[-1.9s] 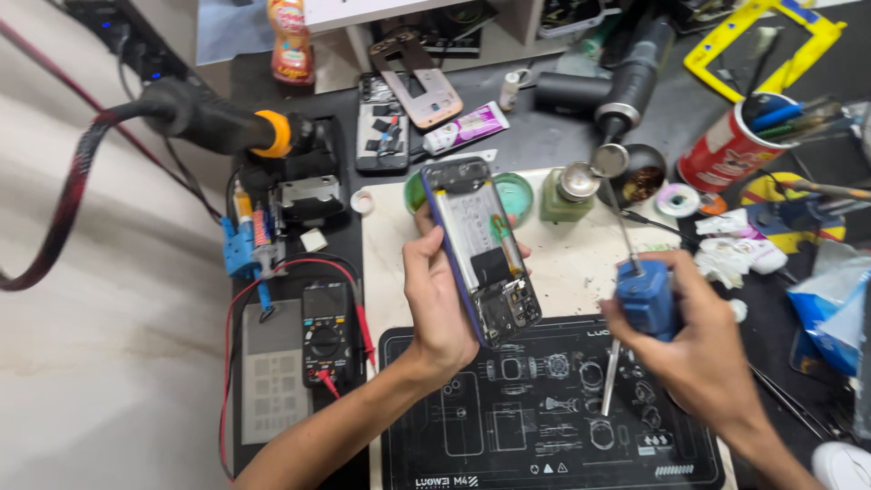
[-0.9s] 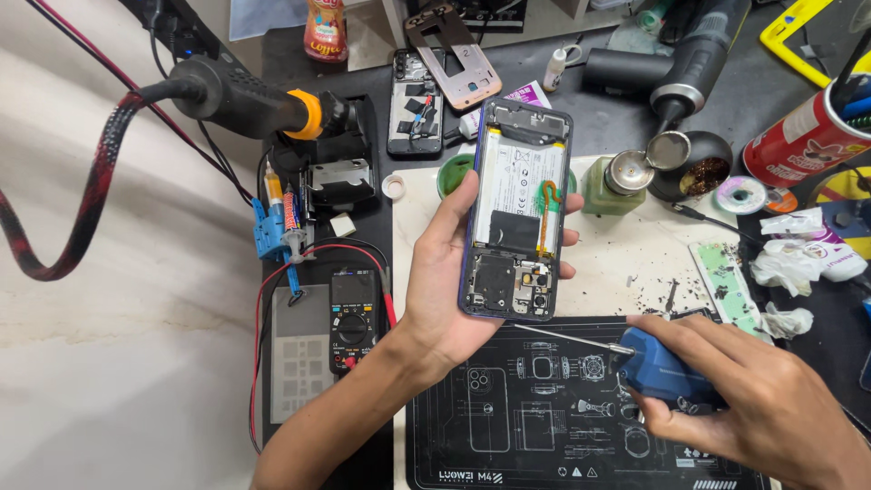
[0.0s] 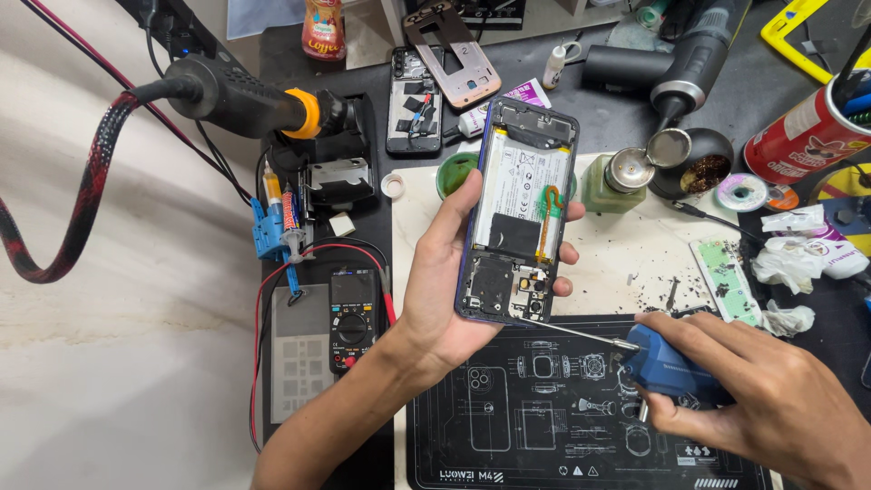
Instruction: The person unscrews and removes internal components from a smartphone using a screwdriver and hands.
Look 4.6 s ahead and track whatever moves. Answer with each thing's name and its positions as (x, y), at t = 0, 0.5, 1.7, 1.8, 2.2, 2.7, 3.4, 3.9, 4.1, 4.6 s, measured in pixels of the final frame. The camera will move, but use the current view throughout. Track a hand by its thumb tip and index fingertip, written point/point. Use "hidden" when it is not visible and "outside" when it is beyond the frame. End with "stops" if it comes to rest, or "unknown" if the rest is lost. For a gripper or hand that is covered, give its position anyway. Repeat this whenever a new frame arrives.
opened purple smartphone with white battery: (517, 212) (519, 212) (484, 214) (481, 213) (463, 204) (485, 214) (498, 215) (500, 216) stops
left hand: (467, 174)/(553, 166) (469, 174)/(555, 166) (429, 191)/(519, 174) (421, 191)/(511, 172) (403, 190)/(505, 165) (432, 186)/(529, 176) (442, 186)/(539, 184) (445, 186)/(538, 174) (448, 187)/(540, 179) (449, 189)/(543, 181)

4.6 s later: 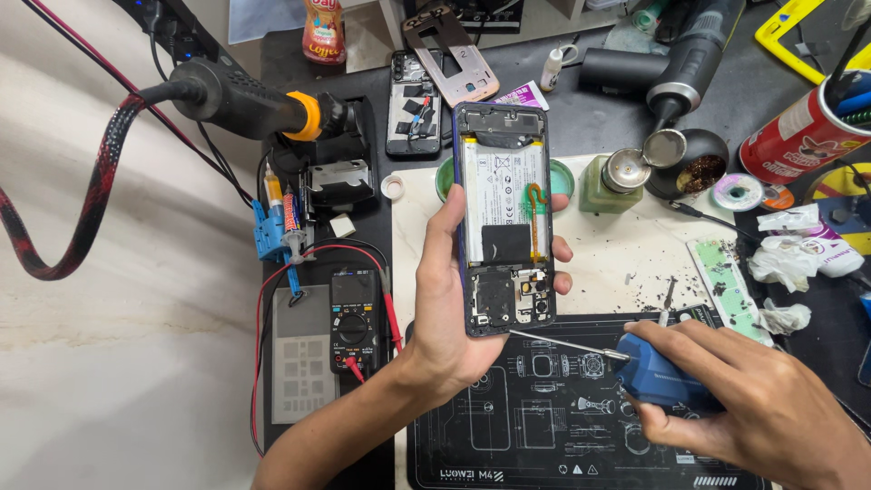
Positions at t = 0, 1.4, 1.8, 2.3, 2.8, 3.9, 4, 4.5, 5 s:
opened purple smartphone with white battery: (504, 219) (510, 221) (519, 225) (520, 226) (522, 227) (527, 230) (528, 231) (533, 235) (534, 236)
left hand: (448, 190)/(541, 182) (456, 191)/(551, 188) (467, 195)/(558, 193) (468, 195)/(560, 193) (469, 195)/(561, 196) (477, 197)/(568, 200) (477, 200)/(568, 200) (483, 203)/(572, 200) (487, 204)/(572, 209)
right hand: (645, 412)/(639, 328) (642, 415)/(637, 331) (635, 420)/(633, 332) (637, 421)/(634, 335) (636, 421)/(633, 332) (628, 421)/(623, 335) stops

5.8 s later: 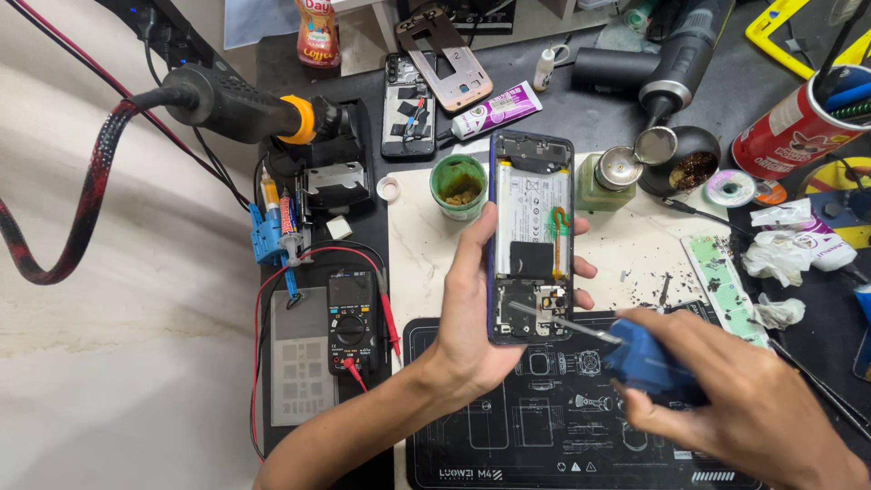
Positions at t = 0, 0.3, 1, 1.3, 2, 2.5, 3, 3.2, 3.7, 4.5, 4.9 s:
opened purple smartphone with white battery: (531, 237) (516, 231) (528, 225) (548, 243) (554, 249) (555, 253) (559, 253) (554, 245) (542, 228) (530, 220) (519, 210)
blue electric screwdriver tool: (655, 365) (698, 357) (691, 358) (681, 367) (690, 382) (682, 369) (676, 376) (676, 377) (673, 374) (674, 370) (655, 377)
left hand: (485, 203)/(577, 220) (466, 184)/(558, 185) (487, 192)/(574, 199) (509, 203)/(589, 228) (520, 206)/(594, 236) (527, 221)/(592, 239) (527, 220)/(598, 242) (519, 208)/(598, 231) (503, 194)/(583, 204) (488, 191)/(575, 200) (472, 182)/(564, 179)
right hand: (627, 400)/(632, 318) (675, 390)/(662, 305) (678, 389)/(654, 309) (676, 402)/(643, 321) (684, 416)/(651, 335) (671, 407)/(646, 320) (665, 414)/(640, 331) (668, 411)/(639, 331) (662, 414)/(638, 327) (662, 401)/(646, 322) (645, 420)/(629, 331)

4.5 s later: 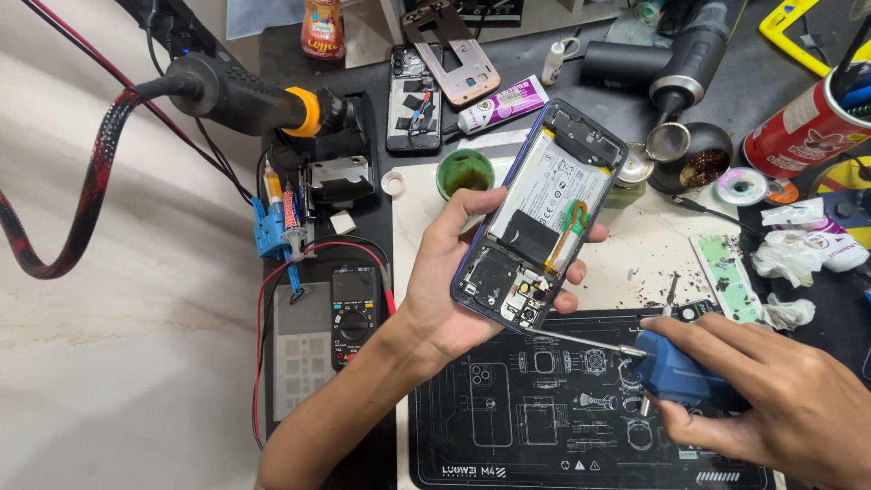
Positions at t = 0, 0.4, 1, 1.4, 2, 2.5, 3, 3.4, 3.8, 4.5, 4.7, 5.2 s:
opened purple smartphone with white battery: (539, 218) (528, 207) (533, 208) (533, 209) (533, 211) (532, 212) (536, 213) (548, 219) (566, 237) (637, 318) (631, 334) (674, 344)
blue electric screwdriver tool: (680, 372) (661, 378) (679, 372) (681, 373) (685, 375) (689, 377) (687, 378) (702, 374) (736, 351) (717, 343) (705, 358) (740, 363)
left hand: (497, 187)/(586, 198) (481, 178)/(574, 176) (484, 185)/(578, 183) (484, 186)/(579, 182) (485, 186)/(577, 181) (485, 186)/(576, 183) (489, 188)/(580, 185) (501, 194)/(596, 195) (529, 208)/(614, 214) (600, 262)/(608, 209) (586, 250)/(591, 237) (577, 277)/(567, 272)
right hand: (667, 403)/(653, 322) (649, 421)/(635, 331) (665, 406)/(655, 324) (668, 407)/(654, 325) (674, 411)/(654, 325) (677, 413)/(659, 327) (673, 414)/(657, 324) (682, 406)/(668, 323) (720, 389)/(695, 308) (706, 301)/(637, 295) (683, 333)/(634, 306) (692, 370)/(660, 333)

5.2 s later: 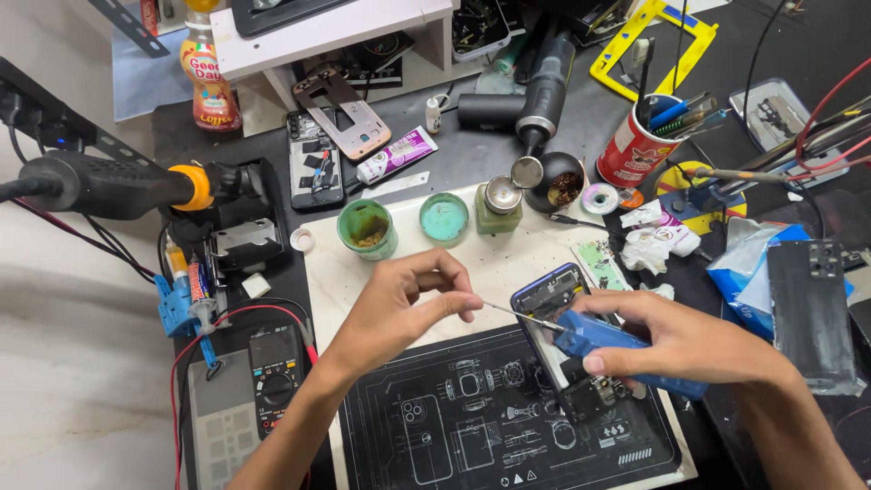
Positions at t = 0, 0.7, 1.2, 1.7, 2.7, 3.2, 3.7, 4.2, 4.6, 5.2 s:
opened purple smartphone with white battery: (572, 346) (594, 350) (652, 301) (626, 315) (601, 342) (615, 320) (547, 373) (529, 387) (503, 339) (493, 327)
blue electric screwdriver tool: (623, 353) (640, 358) (714, 322) (676, 331) (649, 360) (657, 342) (607, 425) (578, 442) (646, 292) (630, 315)
left hand: (474, 302)/(467, 299) (480, 335)/(463, 330) (499, 293)/(500, 285) (522, 301)/(507, 292) (487, 326)/(476, 324) (465, 299)/(465, 301) (537, 332)/(577, 387) (526, 329)/(577, 346) (487, 279)/(535, 252) (464, 270)/(526, 255)
right hand: (585, 368)/(562, 338) (612, 392)/(602, 353) (681, 335)/(669, 297) (631, 352)/(629, 312) (622, 404)/(616, 349) (630, 385)/(624, 333) (604, 485)/(575, 408) (575, 488)/(526, 406) (611, 317)/(628, 265) (600, 342)/(603, 274)

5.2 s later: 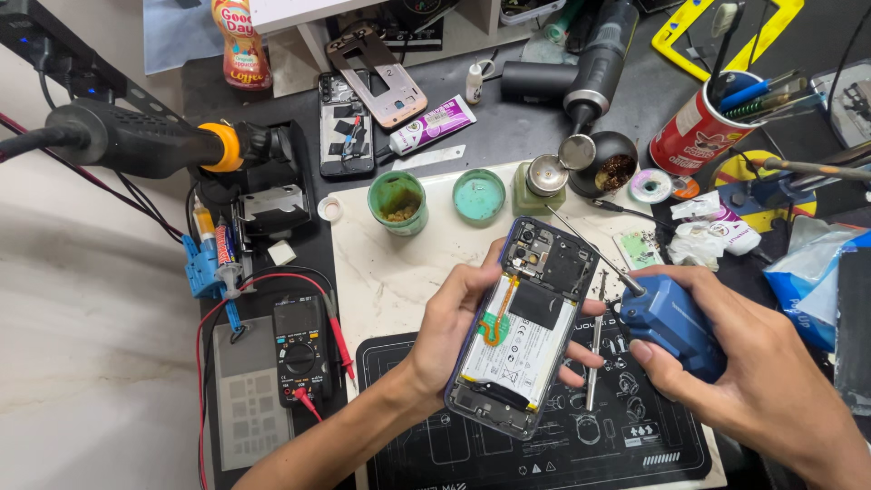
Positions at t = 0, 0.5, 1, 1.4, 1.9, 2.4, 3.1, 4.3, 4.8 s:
opened purple smartphone with white battery: (523, 327) (526, 335) (521, 330) (526, 336) (528, 338) (524, 336) (520, 334) (522, 308) (548, 297)
blue electric screwdriver tool: (672, 324) (683, 331) (694, 325) (684, 335) (677, 346) (670, 360) (652, 368) (683, 347) (680, 355)
left hand: (496, 264)/(564, 251) (493, 334)/(556, 243) (488, 328)/(549, 234) (491, 337)/(555, 245) (495, 340)/(554, 242) (492, 339)/(553, 244) (490, 331)/(549, 242) (506, 290)/(529, 261) (519, 286)/(546, 254)
right hand: (636, 351)/(645, 277) (645, 357)/(672, 286) (651, 349)/(686, 284) (648, 362)/(671, 287) (637, 368)/(672, 300) (640, 389)/(658, 313) (629, 400)/(645, 321) (647, 372)/(667, 300) (647, 381)/(672, 307)

